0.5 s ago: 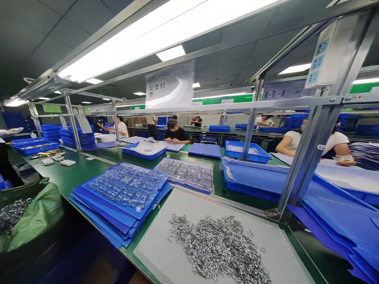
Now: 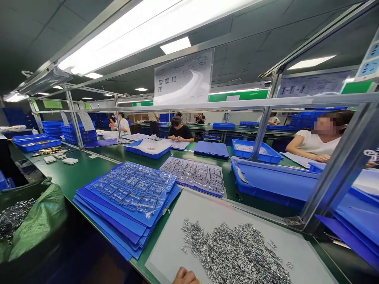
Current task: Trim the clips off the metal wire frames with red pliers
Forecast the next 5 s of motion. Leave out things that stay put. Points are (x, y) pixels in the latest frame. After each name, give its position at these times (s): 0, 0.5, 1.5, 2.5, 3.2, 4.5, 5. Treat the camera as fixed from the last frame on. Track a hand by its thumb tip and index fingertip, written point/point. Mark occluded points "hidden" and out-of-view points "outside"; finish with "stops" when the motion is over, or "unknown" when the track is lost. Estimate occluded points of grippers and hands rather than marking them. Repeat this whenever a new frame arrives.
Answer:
white foam work mat: (231, 246) (231, 246) (231, 246) (262, 278) (252, 274) (234, 244) (234, 244)

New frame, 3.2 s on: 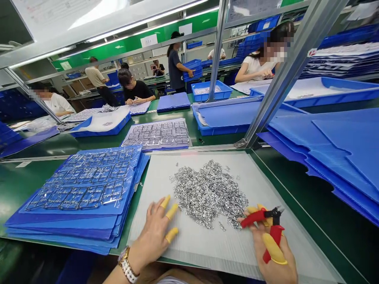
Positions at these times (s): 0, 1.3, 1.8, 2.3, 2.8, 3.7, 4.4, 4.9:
red pliers: (268, 223) hidden hidden hidden (166, 188) (163, 189) (168, 183) (168, 184)
white foam work mat: (216, 209) (200, 191) stops
metal wire frame: (111, 194) (119, 193) (120, 194) (151, 192) (162, 189) stops
left hand: (170, 225)/(177, 206) (111, 204)/(113, 181) (115, 205)/(119, 177) (130, 175)/(148, 168) (149, 173)/(163, 168) (149, 175)/(163, 172) stops

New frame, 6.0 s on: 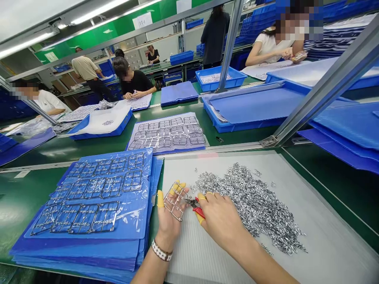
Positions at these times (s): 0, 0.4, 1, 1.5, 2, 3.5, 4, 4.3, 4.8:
red pliers: (197, 208) (190, 214) (187, 213) (207, 201) (195, 210) (191, 208) (194, 199) (193, 200) (197, 207)
metal wire frame: (176, 202) (176, 201) (175, 200) (182, 196) hidden (183, 204) (181, 206) stops
left hand: (162, 188)/(178, 182) (162, 189)/(178, 183) (161, 189)/(176, 182) (175, 198)/(179, 185) (165, 193)/(170, 179) (173, 192)/(184, 185) (171, 191)/(184, 184) (171, 191)/(184, 185) (166, 189)/(181, 184)
right hand: (202, 209)/(201, 203) (194, 216)/(193, 207) (192, 215)/(191, 207) (199, 201)/(196, 196) (196, 209)/(188, 198) (194, 208)/(193, 202) (196, 200)/(196, 193) (197, 200)/(198, 196) (201, 208)/(201, 203)

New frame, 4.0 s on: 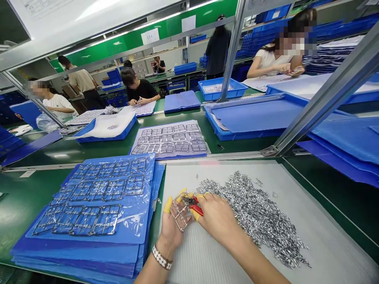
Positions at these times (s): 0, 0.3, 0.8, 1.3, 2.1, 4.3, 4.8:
red pliers: (194, 206) (194, 207) (198, 214) (196, 214) (189, 220) hidden (212, 223)
metal wire frame: (182, 212) (182, 212) (180, 210) (178, 210) (178, 208) (165, 207) (165, 207)
metal wire frame: (134, 185) (134, 185) (134, 185) (134, 185) (134, 185) (137, 192) (173, 203)
left hand: (172, 196)/(185, 190) (173, 197)/(185, 191) (168, 194)/(182, 190) (168, 196)/(181, 190) (166, 196)/(179, 189) (136, 200)/(143, 174) (153, 190)/(170, 180)
right hand: (197, 207)/(197, 200) (198, 207)/(199, 203) (201, 215)/(202, 210) (200, 215)/(201, 212) (193, 222)/(193, 215) unknown

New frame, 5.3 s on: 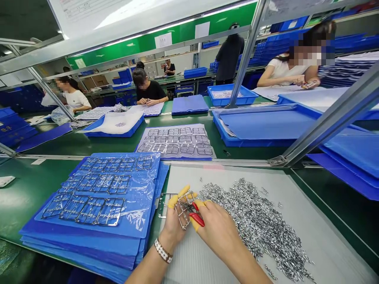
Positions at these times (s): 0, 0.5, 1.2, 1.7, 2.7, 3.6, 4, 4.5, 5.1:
red pliers: (195, 215) (193, 215) (200, 210) (201, 210) (198, 215) (192, 222) (207, 201) (181, 238) (193, 214)
metal wire frame: (185, 209) (185, 209) (187, 211) (187, 210) (183, 207) (183, 206) (199, 223) (192, 207) (187, 211)
left hand: (178, 194)/(187, 186) (182, 199)/(186, 189) (178, 195)/(190, 192) (178, 197)/(188, 192) (173, 193)/(184, 189) (172, 194)/(183, 188) (202, 228)/(196, 198) (175, 189)/(189, 185) (178, 194)/(187, 187)
right hand: (199, 214)/(196, 207) (201, 217)/(195, 202) (205, 210)/(204, 205) (203, 210)/(203, 205) (208, 219)/(204, 213) (200, 226)/(197, 221) (200, 202)/(200, 201) (191, 236)/(181, 232) (194, 216)/(195, 206)

